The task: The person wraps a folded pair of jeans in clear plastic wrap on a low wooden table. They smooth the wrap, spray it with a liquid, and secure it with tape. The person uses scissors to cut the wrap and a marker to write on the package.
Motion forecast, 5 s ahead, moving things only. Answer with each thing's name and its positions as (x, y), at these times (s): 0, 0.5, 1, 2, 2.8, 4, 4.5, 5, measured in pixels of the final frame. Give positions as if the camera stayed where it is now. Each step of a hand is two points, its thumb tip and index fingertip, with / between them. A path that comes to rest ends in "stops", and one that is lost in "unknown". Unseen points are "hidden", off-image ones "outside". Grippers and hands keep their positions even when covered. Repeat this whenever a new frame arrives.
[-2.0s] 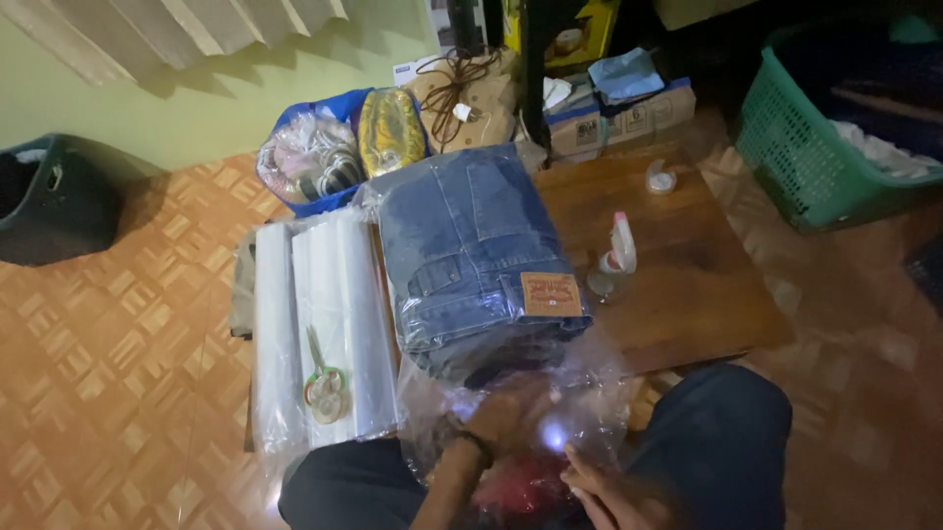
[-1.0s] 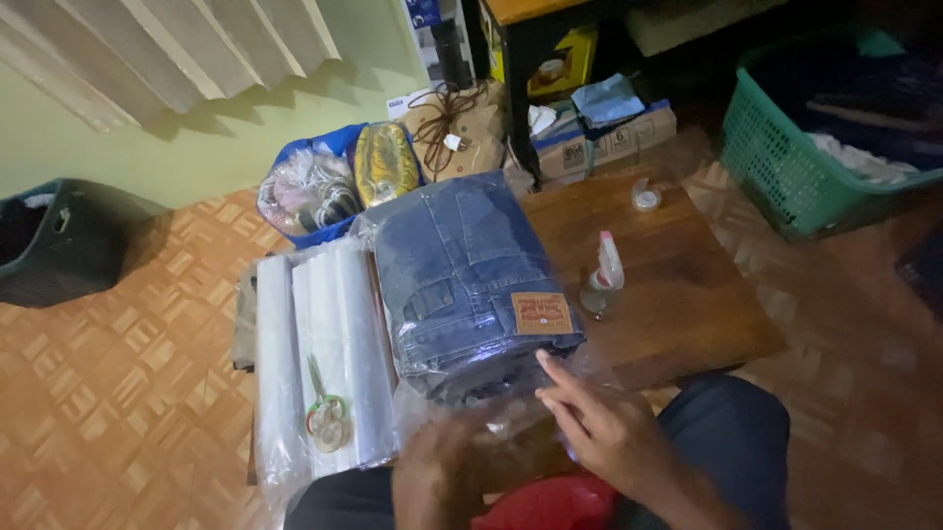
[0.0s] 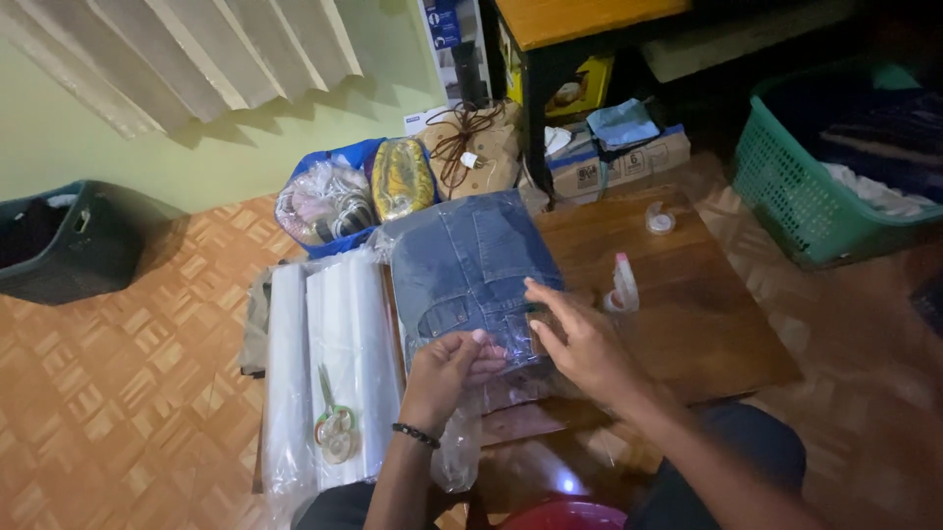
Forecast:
left hand: (480, 332)/(494, 342) (471, 326)/(494, 340) (471, 324)/(492, 338) (487, 353)/(490, 338) (465, 340)/(462, 346) (398, 382)/(405, 409) (398, 361)/(409, 378) (391, 380)/(408, 389)
right hand: (534, 323)/(524, 285) (509, 317)/(495, 318) (491, 338)/(483, 329) (492, 335)/(489, 333) (491, 320)/(499, 323) (584, 351)/(595, 369) (581, 310)/(595, 325) (611, 291)/(666, 264)

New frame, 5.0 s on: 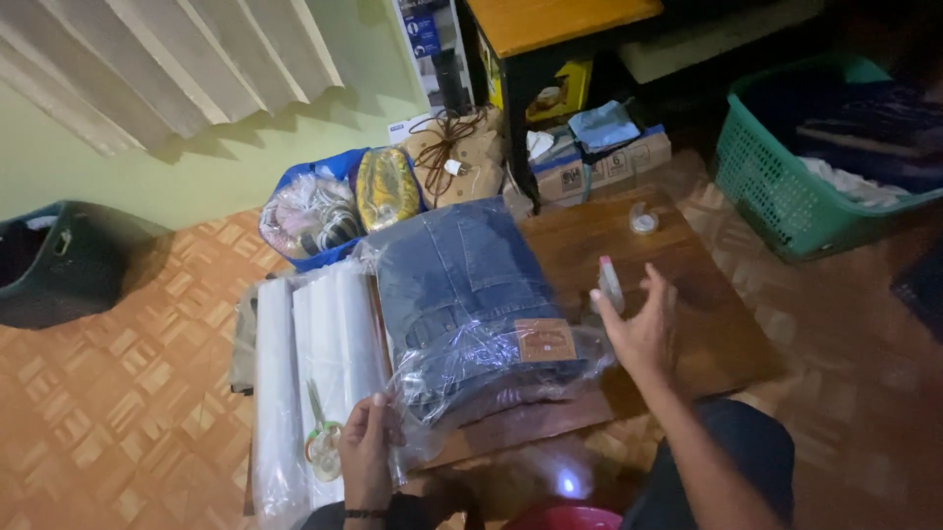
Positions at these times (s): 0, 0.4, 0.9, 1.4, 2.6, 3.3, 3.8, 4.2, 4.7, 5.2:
spray bottle: (607, 291) (638, 294) (664, 298) stops
clear tape dispenser: (326, 452) (326, 452) (326, 452) (326, 452) (329, 450) (478, 468) (503, 481) (530, 496) (544, 495) (564, 482)
left hand: (378, 396)/(397, 403) (373, 409)/(389, 410) (374, 404)/(392, 404) (374, 406)/(392, 407) (353, 453)/(322, 431) (501, 489)/(462, 447) (532, 492)/(496, 446) (553, 511)/(527, 462) (562, 511)/(541, 462) (567, 514)/(558, 457)
right hand: (596, 296)/(649, 266) (633, 287)/(650, 294) (667, 307)/(711, 291) (606, 366)/(613, 372) (560, 470)/(558, 478) (484, 481)/(485, 453) (518, 466)/(517, 474) (534, 455)/(529, 461) (546, 447)/(542, 450) (574, 434)/(569, 428)

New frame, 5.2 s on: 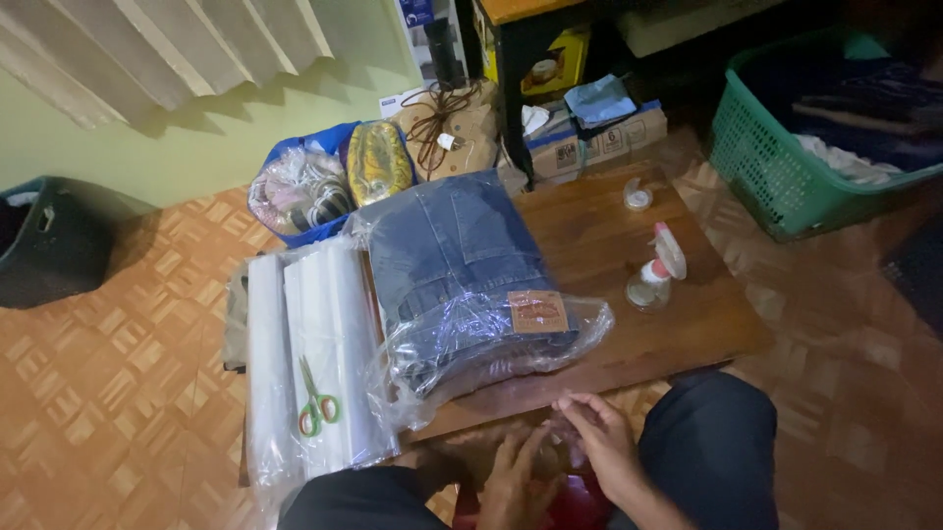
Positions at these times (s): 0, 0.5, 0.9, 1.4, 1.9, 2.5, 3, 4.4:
clear tape dispenser: (554, 449) (578, 416) (615, 358) stops
left hand: (557, 480)/(549, 426) (541, 444)/(537, 419) (377, 380)/(373, 355) (390, 361)/(391, 347) (378, 352)/(390, 366) (370, 353)/(390, 366) (367, 356)/(387, 370) (387, 355)/(391, 360)
right hand: (565, 403)/(559, 399) (593, 395)/(613, 369) (633, 340)/(659, 321) (650, 350)/(667, 334) (598, 334)/(596, 312) (378, 341)/(382, 350) (394, 348)/(390, 348) (372, 338)/(375, 341)

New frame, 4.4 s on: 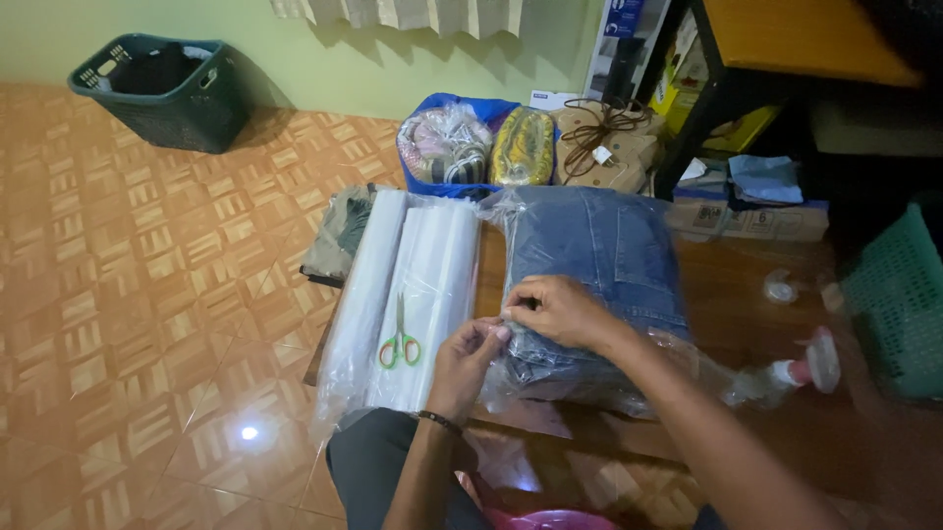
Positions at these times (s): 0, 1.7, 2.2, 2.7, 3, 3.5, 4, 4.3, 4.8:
clear tape dispenser: (696, 437) (696, 437) (696, 437) (688, 434) (673, 438) (594, 481) (607, 470) stops
left hand: (507, 331)/(505, 337) (496, 337)/(492, 315) (530, 346)/(515, 313) (514, 408)/(522, 412) (554, 396)/(540, 394) (589, 480)/(593, 459) (608, 499)/(597, 445) (615, 486)/(602, 430) (614, 492)/(608, 436)
right hand: (507, 310)/(506, 313) (501, 301)/(493, 289) (622, 492)/(607, 490) (673, 432)/(712, 429) (657, 441)/(701, 430) (586, 512)/(618, 448) (604, 482)/(606, 465) (607, 480)/(615, 455) (612, 479)/(611, 469)

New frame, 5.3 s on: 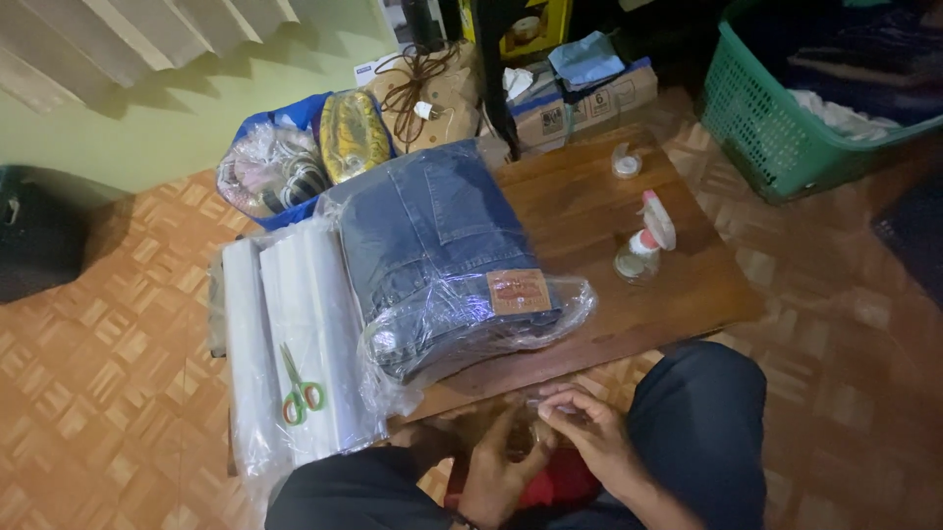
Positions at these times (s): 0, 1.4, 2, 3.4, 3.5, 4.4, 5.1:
clear tape dispenser: (536, 427) (554, 451) (574, 397) (629, 326) (628, 325) (643, 321) (643, 321)
left hand: (552, 440)/(528, 399) (567, 467)/(548, 416) (565, 433)/(539, 381) (529, 286)/(521, 296) (529, 287)/(520, 297) (534, 278)/(526, 282) (542, 266)/(535, 284)
right hand: (544, 412)/(542, 416) (558, 397)/(557, 404) (565, 390)/(588, 352) (658, 329)/(680, 304) (659, 328)/(683, 301) (576, 275)/(573, 231) (566, 273)/(555, 272)

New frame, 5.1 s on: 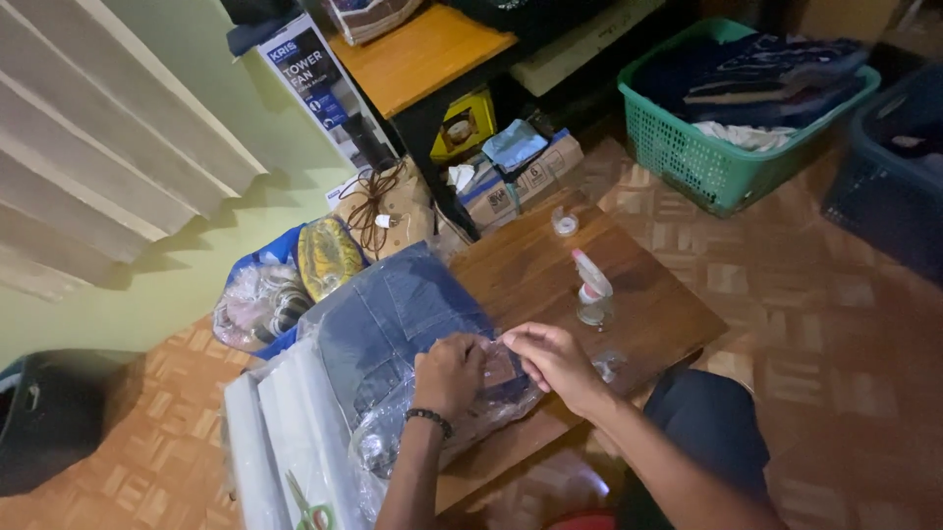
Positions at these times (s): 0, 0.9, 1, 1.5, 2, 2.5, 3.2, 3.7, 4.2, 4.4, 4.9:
folded jeans in clear plastic bag: (413, 350) (415, 353) (414, 353) (415, 350) (412, 351) (415, 355) (407, 358) (417, 357) (418, 352) (430, 348) (430, 336)
left hand: (488, 340)/(488, 357) (495, 348)/(496, 349) (492, 348)/(494, 348) (458, 375)/(435, 361) (414, 385)/(384, 361) (400, 396)/(367, 371) (348, 428)/(353, 415) (323, 393)/(346, 380) (311, 340)/(332, 335) (318, 331)/(338, 329) (331, 404)/(349, 388)
right hand: (509, 341)/(501, 342) (509, 335)/(509, 321) (502, 341)/(501, 332) (496, 332)/(500, 343) (484, 339)/(489, 340) (487, 328)/(488, 335) (446, 332)/(451, 310) (457, 290)/(440, 311) (419, 286)/(424, 297) (435, 286)/(444, 299) (503, 291)/(515, 304)

